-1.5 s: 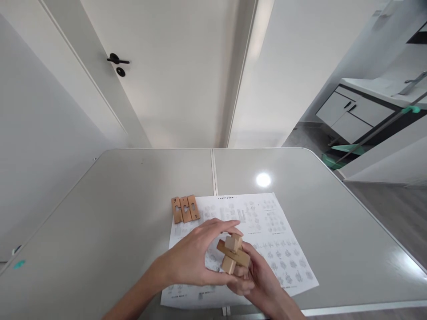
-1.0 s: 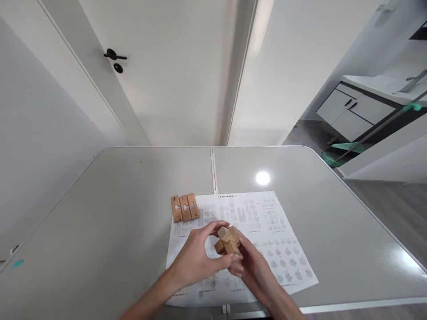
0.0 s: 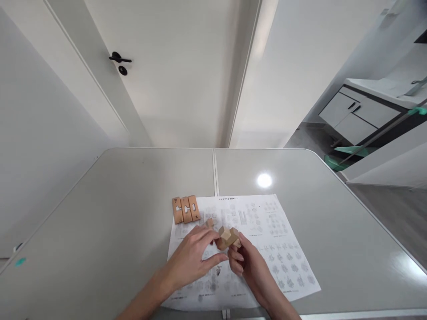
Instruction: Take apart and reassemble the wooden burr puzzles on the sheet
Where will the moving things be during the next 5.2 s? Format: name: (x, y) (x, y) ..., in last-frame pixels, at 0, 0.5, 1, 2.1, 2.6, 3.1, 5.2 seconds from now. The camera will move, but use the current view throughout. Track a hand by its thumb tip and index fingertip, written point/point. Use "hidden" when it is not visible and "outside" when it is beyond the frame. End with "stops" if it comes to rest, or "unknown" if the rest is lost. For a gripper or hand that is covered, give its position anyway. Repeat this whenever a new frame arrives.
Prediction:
light notched wooden block: (225, 236) (186, 244) (183, 243) (185, 234) stops
light notched wooden block: (232, 238) (216, 229) (207, 233) (200, 233) stops
left hand: (224, 254)/(219, 245) (197, 251)/(187, 263) (197, 254)/(188, 254) (169, 196)/(164, 204) (164, 197)/(156, 205) (164, 199)/(150, 206) (182, 220)/(178, 198)
right hand: (239, 232)/(237, 253) (220, 238)/(224, 241) (213, 244)/(215, 245) (256, 255)/(255, 264) (258, 252)/(256, 263) (258, 252)/(255, 261) unknown

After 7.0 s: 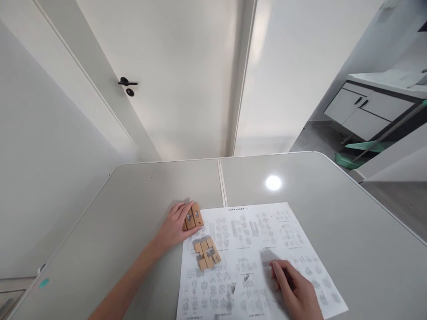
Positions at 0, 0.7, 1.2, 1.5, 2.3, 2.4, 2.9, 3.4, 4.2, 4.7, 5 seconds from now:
brown slotted wooden slat marked 3: (183, 221) (249, 286) (231, 277) (212, 253) (229, 245) (229, 244) (225, 238) (234, 258) stops
brown slotted wooden slat marked 1: (189, 219) (263, 284) (244, 272) (222, 249) (242, 245) stops
brown slotted wooden slat marked 2: (197, 215) (271, 284) (251, 270) (228, 247) (248, 246) (248, 245) (250, 244) (246, 247) (242, 252) (234, 259) (232, 263)
left hand: (199, 227)/(196, 202) outside/(270, 252) (255, 302)/(249, 245) (231, 268)/(227, 228) (233, 250)/(224, 249) (231, 251)/(223, 252) (225, 247)/(221, 261) (230, 263)/(225, 278) (232, 265)/(225, 283) (230, 265)/(235, 279) (232, 268)/(239, 279)
right hand: (276, 266)/(273, 274) (277, 266)/(271, 271) (277, 269)/(274, 275) (277, 270)/(274, 277) (253, 258)/(257, 257) (247, 255)/(255, 256) (251, 255)/(256, 269) (252, 266)/(244, 257) (259, 281)/(253, 250) (248, 286)/(237, 264) (247, 287)/(237, 275)

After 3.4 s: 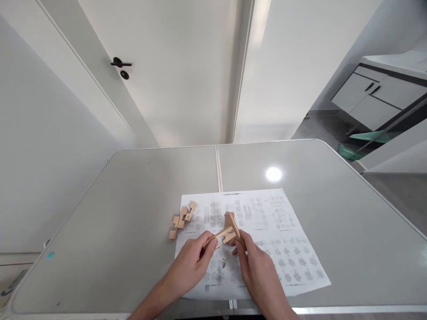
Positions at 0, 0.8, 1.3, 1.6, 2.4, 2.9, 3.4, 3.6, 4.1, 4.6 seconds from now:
brown slotted wooden slat marked 3: (222, 237) (223, 240) (222, 238) (221, 237) (219, 232) (203, 230) (194, 230) (195, 229) (197, 230) (205, 234)
brown slotted wooden slat marked 1: (228, 221) (228, 221) (228, 221) (228, 221) (228, 221) (228, 226) (228, 235) (226, 236) (218, 242) (215, 246)
brown slotted wooden slat marked 2: (235, 228) (228, 233) (220, 239) (218, 242) (213, 243) (201, 239) (194, 237) (195, 237) (198, 239) (201, 244)
left hand: (218, 241)/(212, 255) (218, 242)/(212, 258) (216, 242)/(221, 255) (217, 244)/(225, 255) (210, 243)/(220, 248) (202, 246)/(207, 258) (197, 245)/(201, 257) (197, 245)/(203, 257) (202, 247)/(206, 256) (207, 252)/(210, 262)
right hand: (238, 244)/(232, 236) (243, 256)/(239, 229) (232, 260)/(224, 242) (231, 261)/(222, 251) (227, 267)/(221, 255) (225, 234)/(232, 233) (227, 237)/(234, 244) (229, 239)/(232, 244) (221, 244)/(222, 228) (218, 249)/(217, 234)

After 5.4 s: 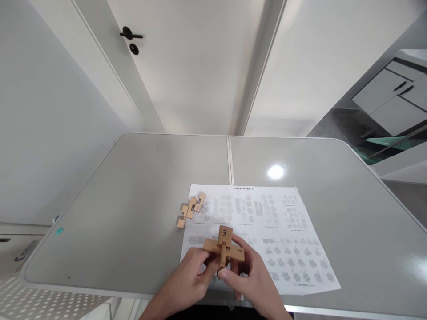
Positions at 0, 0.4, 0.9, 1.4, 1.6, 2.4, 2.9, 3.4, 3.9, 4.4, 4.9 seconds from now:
light notched wooden block: (191, 208) (191, 208) (191, 208) (191, 208) (191, 208) (191, 208) (193, 202) (197, 202) (197, 204) (216, 225) (213, 226)
light notched wooden block: (183, 216) (183, 216) (183, 216) (183, 216) (183, 216) (183, 216) (189, 212) (194, 211) (194, 210) (200, 222) (207, 234)
light notched wooden block: (200, 202) (200, 202) (200, 202) (200, 202) (200, 202) (200, 202) (199, 200) (201, 201) (203, 205) (222, 228) (222, 230)
brown slotted wooden slat marked 3: (225, 238) (231, 236) (287, 204) (290, 191) (291, 194) stops
brown slotted wooden slat marked 1: (223, 254) (230, 252) (284, 212) (287, 198) (288, 202) stops
brown slotted wooden slat marked 2: (225, 251) (231, 245) (289, 209) (291, 196) stops
left hand: (218, 260)/(221, 270) (224, 259)/(231, 270) (213, 248)/(216, 253) (211, 248)/(213, 253) (211, 246)/(213, 251) (193, 236)/(194, 228) (198, 223)/(201, 193) (204, 213)/(203, 193) (205, 218)/(204, 198) (231, 244)/(220, 219) (216, 246)/(209, 214)
right hand: (215, 270)/(220, 235) (221, 266)/(227, 232) (278, 217)/(287, 205) (284, 200)/(297, 196) (292, 214)/(304, 213) (283, 235)/(286, 242) (283, 235)/(284, 241) (285, 236)/(285, 243) (285, 236)/(285, 241) (284, 238)/(285, 242) (285, 242)/(285, 245)

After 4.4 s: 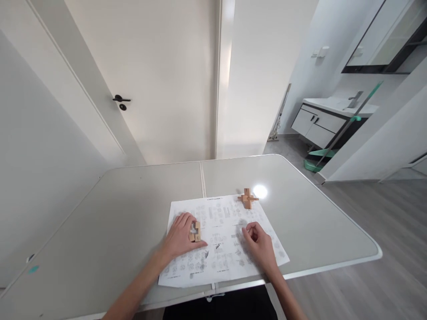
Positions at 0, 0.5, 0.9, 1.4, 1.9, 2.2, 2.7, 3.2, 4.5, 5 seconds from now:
light notched wooden block: (193, 231) (192, 234) (195, 236) (205, 237) stops
light notched wooden block: (179, 227) (184, 236) (189, 238) (202, 237) (198, 238) (197, 240) (190, 238) (191, 237) (199, 218) (208, 213)
light notched wooden block: (197, 231) (199, 234) (200, 233) (210, 234) (210, 236) (210, 236) (210, 238) (214, 239) (224, 234) (226, 234)
left hand: (206, 245)/(197, 226) (195, 251)/(188, 224) (202, 249)/(199, 224) (216, 249)/(207, 227) (210, 258)/(204, 225) (206, 257)/(201, 230) (199, 254)/(193, 229) (197, 255)/(193, 229) (192, 214)/(206, 226) (212, 223)/(216, 225)
right hand: (243, 228)/(247, 234) (243, 230)/(247, 236) (242, 232)/(246, 238) (242, 233)/(246, 239) (240, 233)/(245, 240) (235, 238)/(239, 243) (212, 250)/(206, 229) (214, 247)/(210, 227) (221, 241)/(223, 219) (222, 239)/(225, 219)

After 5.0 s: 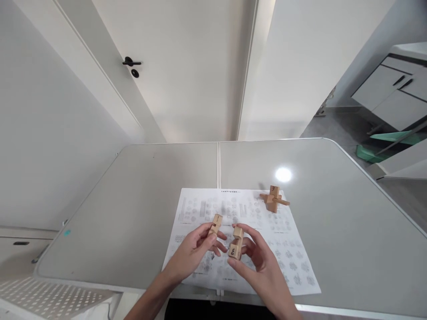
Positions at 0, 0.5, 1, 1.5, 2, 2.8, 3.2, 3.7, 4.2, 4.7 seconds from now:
light notched wooden block: (210, 235) (210, 235) (210, 235) (210, 235) (210, 235) (209, 234) (213, 236) (222, 243) (236, 247) (229, 251)
light notched wooden block: (215, 227) (220, 233) (209, 245) (209, 248) (209, 248) (182, 243) (190, 235) (208, 236) (228, 240) (222, 241)
light notched wooden block: (236, 244) (231, 242) (220, 252) (217, 255) (215, 260) (193, 244) (197, 246) (215, 252) (230, 257) (223, 258)
left hand: (219, 234)/(225, 231) (217, 238)/(224, 230) (214, 248)/(218, 253) (215, 254)/(222, 254) (218, 256)/(218, 261) (180, 240)/(188, 236) (184, 234)/(193, 228) (206, 233)/(216, 230) (225, 239)/(231, 236) (219, 243)/(224, 239)
right hand: (231, 256)/(238, 226) (228, 254)/(232, 226) (226, 261)/(211, 236) (225, 263)/(209, 239) (223, 265)/(207, 242) (208, 242)/(210, 239) (218, 241)/(212, 242) (231, 250)/(226, 243) (241, 254)/(232, 246) (231, 256)/(226, 241)

